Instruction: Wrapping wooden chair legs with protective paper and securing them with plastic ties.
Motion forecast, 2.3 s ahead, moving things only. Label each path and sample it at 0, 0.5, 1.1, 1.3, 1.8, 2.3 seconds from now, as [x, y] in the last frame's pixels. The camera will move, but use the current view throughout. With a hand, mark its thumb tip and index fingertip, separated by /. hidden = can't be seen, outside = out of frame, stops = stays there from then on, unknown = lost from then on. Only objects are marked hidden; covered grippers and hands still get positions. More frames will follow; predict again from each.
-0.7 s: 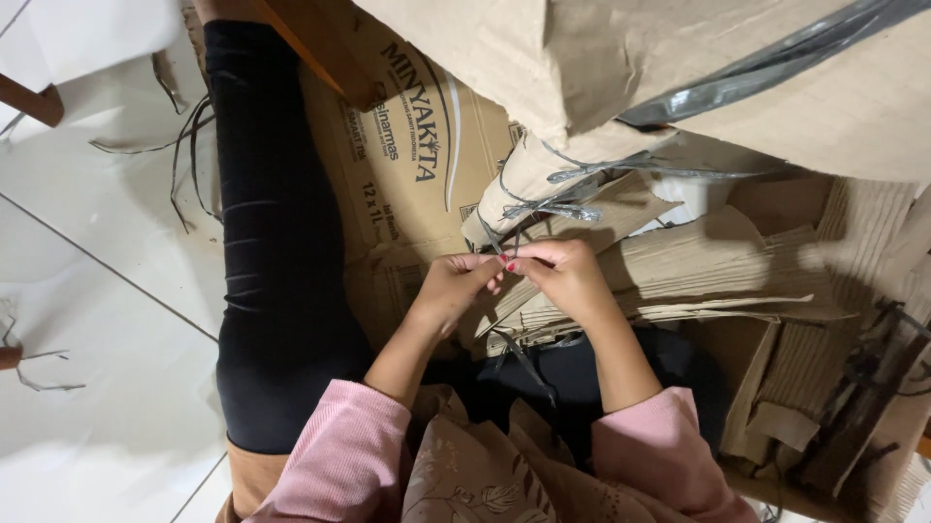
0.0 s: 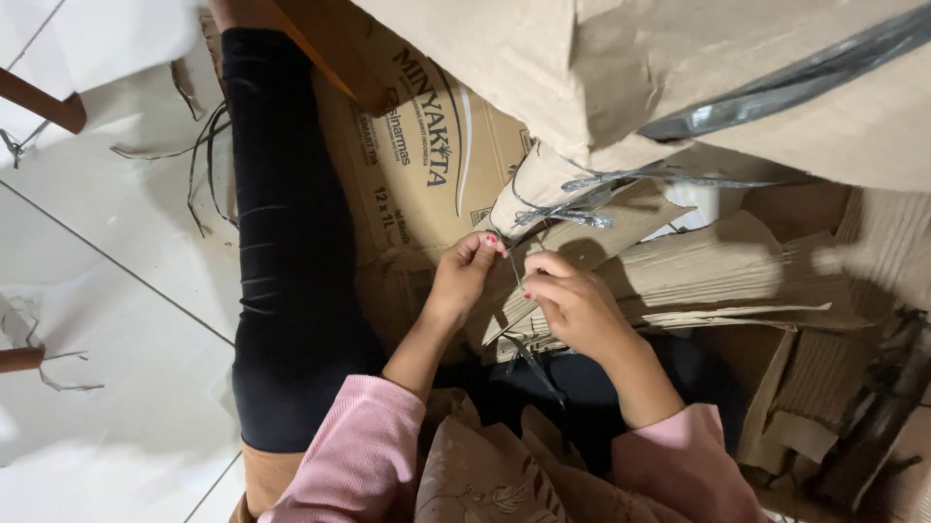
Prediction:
gray plastic tie string: [511, 259] [513, 243] [507, 208] [512, 211] [529, 209] [537, 215]
left hand: [492, 239]/[508, 250] [489, 233]/[501, 251] [477, 196]/[492, 207] [478, 216]/[492, 232] [521, 213]/[519, 215] [527, 217]/[523, 216]
right hand: [536, 286]/[525, 298] [556, 260]/[553, 267] [532, 210]/[529, 212] [531, 212]/[533, 220] [557, 218]/[550, 221] [556, 230]/[557, 239]

